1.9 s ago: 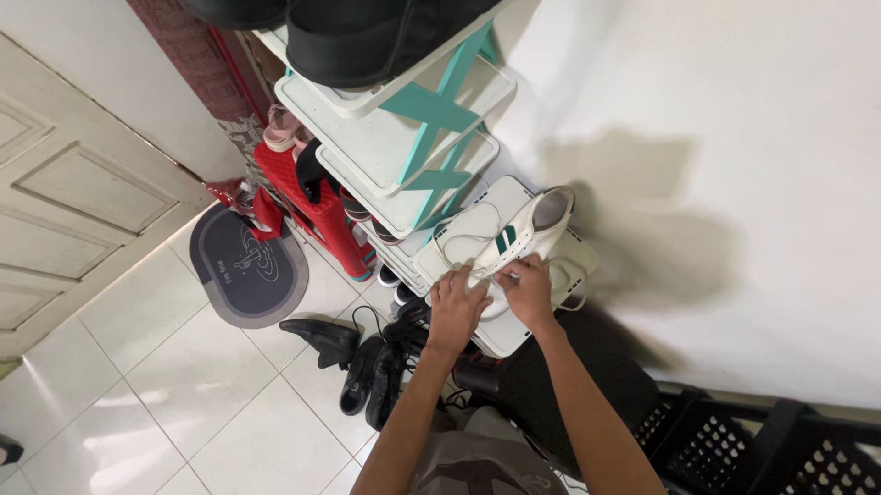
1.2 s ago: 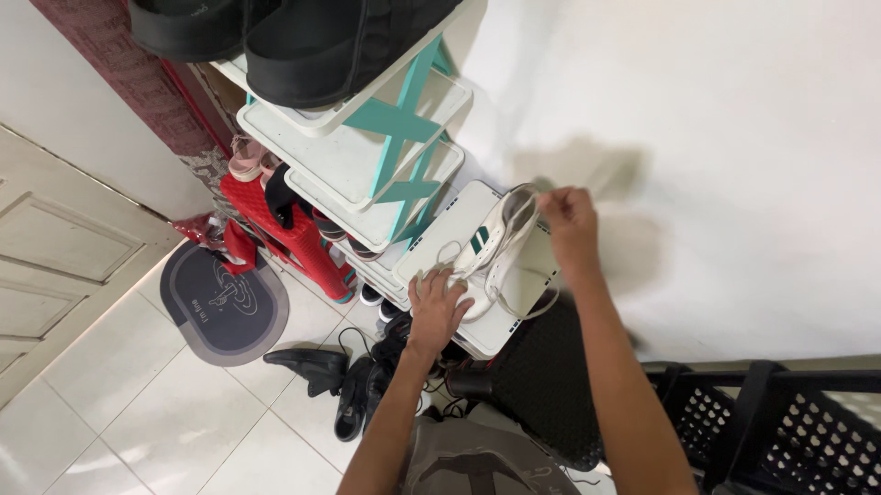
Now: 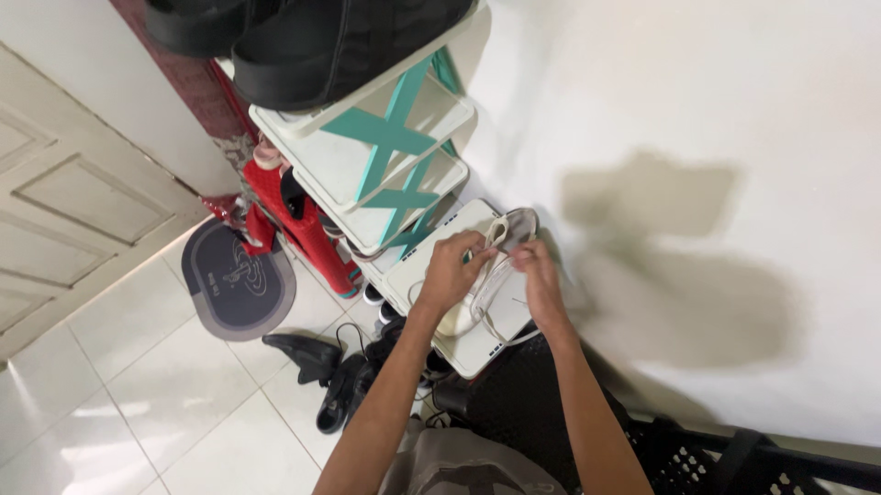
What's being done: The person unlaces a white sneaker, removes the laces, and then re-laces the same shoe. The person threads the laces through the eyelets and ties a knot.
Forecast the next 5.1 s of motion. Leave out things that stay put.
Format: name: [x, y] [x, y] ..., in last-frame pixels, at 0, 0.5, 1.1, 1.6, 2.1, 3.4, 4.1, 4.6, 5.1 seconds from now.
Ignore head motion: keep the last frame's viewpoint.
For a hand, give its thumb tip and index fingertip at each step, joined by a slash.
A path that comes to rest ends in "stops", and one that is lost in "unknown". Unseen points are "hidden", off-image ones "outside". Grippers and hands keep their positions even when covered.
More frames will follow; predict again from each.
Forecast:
white sneaker with green stripes: [486, 275] [486, 284] [473, 275] [471, 264] [473, 261] [466, 269] [470, 261] [463, 264] [463, 264]
white shoelace: [490, 268] [489, 276] [474, 274] [478, 258] [515, 248] [482, 252] [545, 166] [505, 262] [497, 265]
left hand: [493, 253]/[482, 249] [451, 283]/[447, 284] [445, 303]/[438, 300] [446, 299]/[440, 305] [445, 305]/[440, 287] [420, 265]/[432, 262] [441, 289]/[441, 292] [439, 254]/[448, 252] [476, 256]/[476, 277]
right hand: [522, 252]/[514, 252] [490, 246]/[473, 271] [491, 210]/[479, 237] [512, 190]/[495, 214] [591, 160]/[564, 186] [470, 237]/[465, 261] [633, 129]/[605, 169] [476, 279]/[508, 296] [562, 228]/[586, 270]

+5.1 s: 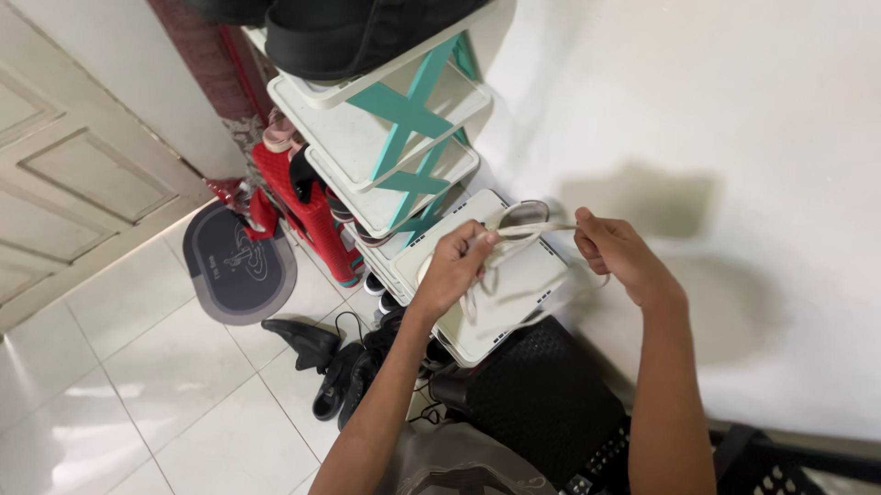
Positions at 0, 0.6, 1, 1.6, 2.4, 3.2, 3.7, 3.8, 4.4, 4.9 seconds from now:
white sneaker with green stripes: [496, 247] [496, 247] [496, 247] [496, 247] [480, 221] [496, 339] outside outside [409, 415] [409, 415]
white shoelace: [520, 234] [523, 325] [504, 387] [516, 424] [446, 440] stops
left hand: [494, 234]/[492, 256] [499, 323]/[503, 305] [478, 416]/[485, 411] [507, 451]/[521, 427] [469, 285]/[473, 261] [494, 361]/[507, 350] outside outside [415, 404]/[421, 402] [424, 404]/[403, 394]
right hand: [579, 209]/[601, 251] [509, 331]/[494, 327] [470, 413]/[471, 410] outside outside outside outside outside outside outside

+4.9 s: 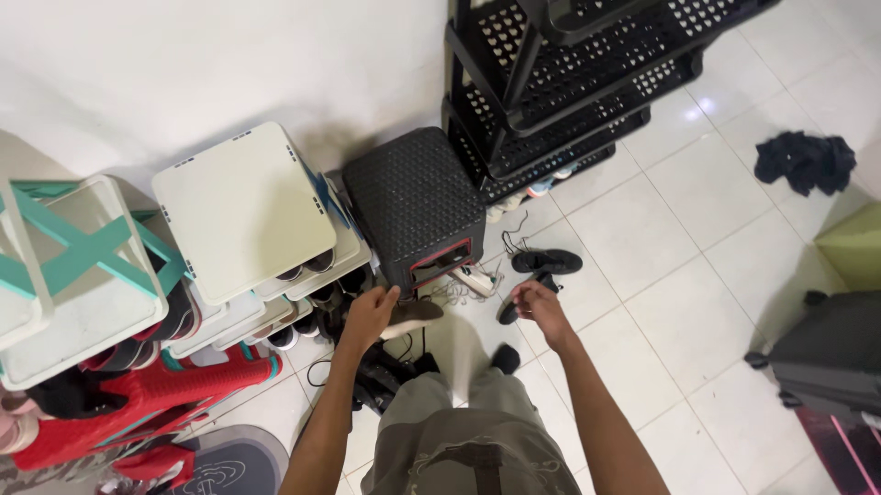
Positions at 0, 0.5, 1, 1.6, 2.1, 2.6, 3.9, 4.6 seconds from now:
white sneaker with green stripes: [475, 279] [475, 279] [475, 279] [475, 279] [475, 279] [475, 279] [512, 280] [524, 280]
white shoelace: [494, 278] [494, 278] [494, 278] [494, 278] [494, 278] [494, 278] [520, 297] [460, 296]
left hand: [395, 289]/[384, 308] [426, 282]/[426, 300] [468, 272]/[471, 294] [446, 320]/[452, 336] [440, 348]/[444, 348] [475, 309]/[476, 322] [520, 302]/[516, 293] [453, 294]/[449, 292]
right hand: [525, 292]/[514, 294] [528, 226]/[522, 237] [507, 220]/[507, 228] [506, 232]/[495, 238] [542, 236]/[543, 250] [538, 254]/[538, 259] [524, 275]/[528, 270] [543, 272]/[546, 263]

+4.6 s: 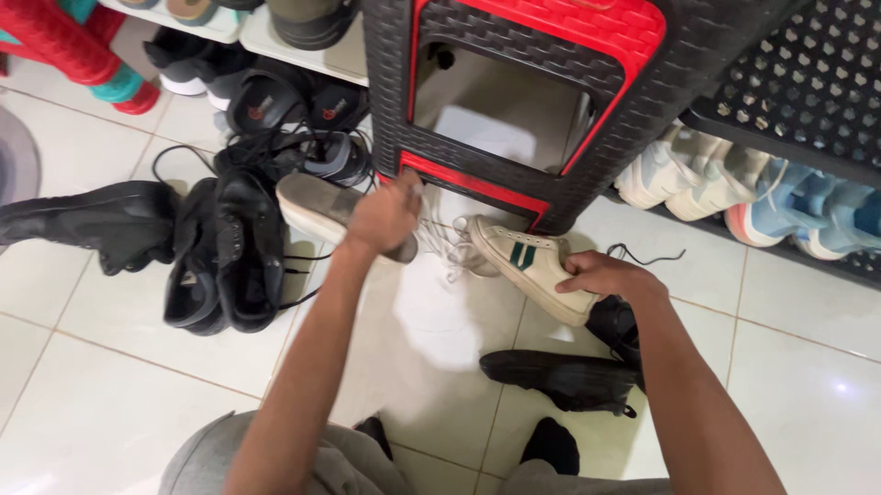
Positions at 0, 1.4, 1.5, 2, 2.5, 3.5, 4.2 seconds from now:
white sneaker with green stripes: [530, 267] [477, 97] [480, 43] outside outside outside outside
white shoelace: [418, 206] [242, 21] outside outside outside outside outside
left hand: [412, 196]/[409, 192] outside outside unknown
right hand: [558, 288]/[572, 283] [613, 51]/[622, 9] outside unknown

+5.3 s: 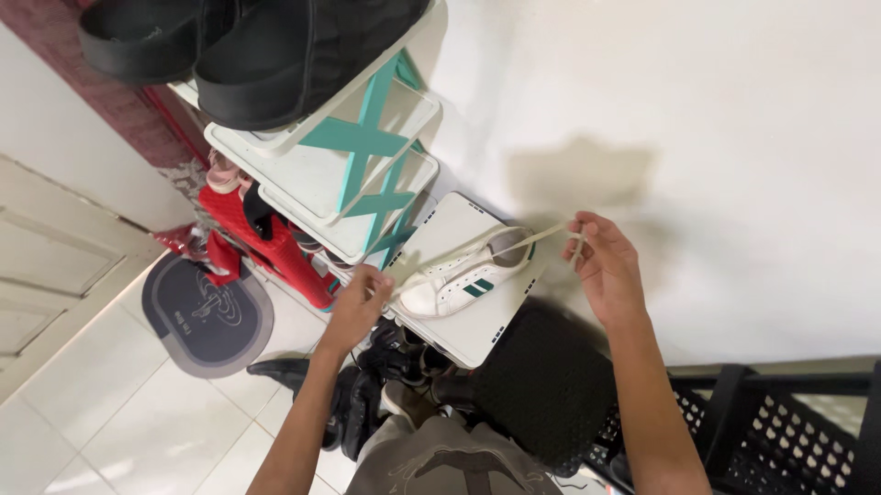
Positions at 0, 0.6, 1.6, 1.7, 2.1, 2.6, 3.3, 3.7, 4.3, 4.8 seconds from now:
white sneaker with green stripes: [464, 278] [464, 278] [464, 278] [464, 278] [464, 278] [464, 278] [464, 278] [464, 278] [464, 278] [483, 259]
white shoelace: [482, 252] [551, 268] [539, 279] [532, 294] [481, 289] [516, 273] [421, 305] [427, 303] [462, 326] [479, 315]
left hand: [389, 284]/[382, 287] [544, 296]/[541, 294] [544, 308]/[538, 307] [529, 296]/[525, 296] [398, 274]/[420, 297] [482, 294]/[479, 255] [414, 306]/[416, 303] [403, 306]/[407, 305] [443, 286]/[445, 277] [467, 289]/[457, 288]
right hand: [591, 228]/[580, 216] [591, 229]/[555, 218] [572, 285]/[545, 271] [543, 280]/[517, 284] [541, 288]/[538, 311] [554, 246]/[528, 261] [442, 291]/[419, 315] [491, 279]/[473, 281] [484, 286]/[476, 295] [498, 267]/[490, 279]

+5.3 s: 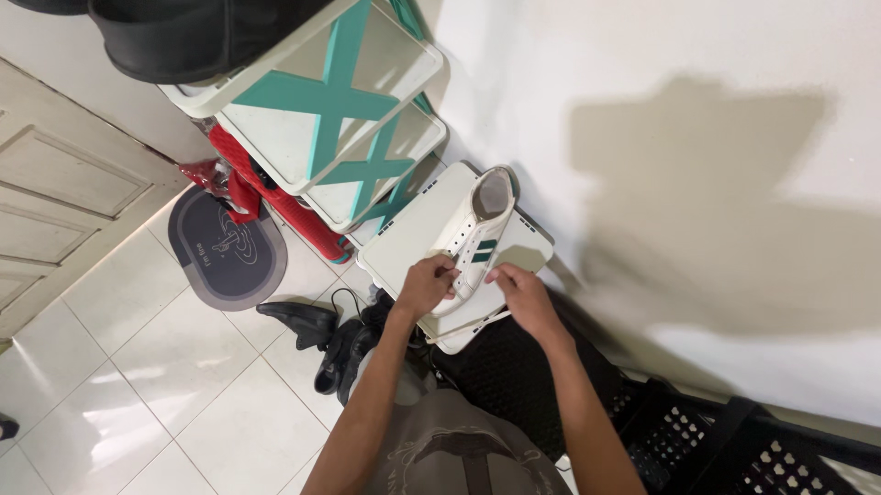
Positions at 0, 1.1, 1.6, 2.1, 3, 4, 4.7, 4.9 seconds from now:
white shoelace: [471, 325] [466, 297] [469, 288] [461, 290] [414, 265] [476, 285] [435, 274] [436, 278]
left hand: [455, 273]/[455, 273] [462, 274]/[464, 276] [461, 276]/[464, 276] [458, 284]/[462, 274] [374, 253]/[375, 242] [439, 270]/[428, 274] [429, 272]/[430, 273] [431, 273]/[431, 274]
right hand: [492, 272]/[490, 278] [476, 281]/[476, 283] [476, 284]/[479, 286] [467, 281]/[470, 283] [466, 275]/[464, 257] [516, 249]/[503, 269] [440, 275]/[444, 277] [443, 280]/[449, 281]

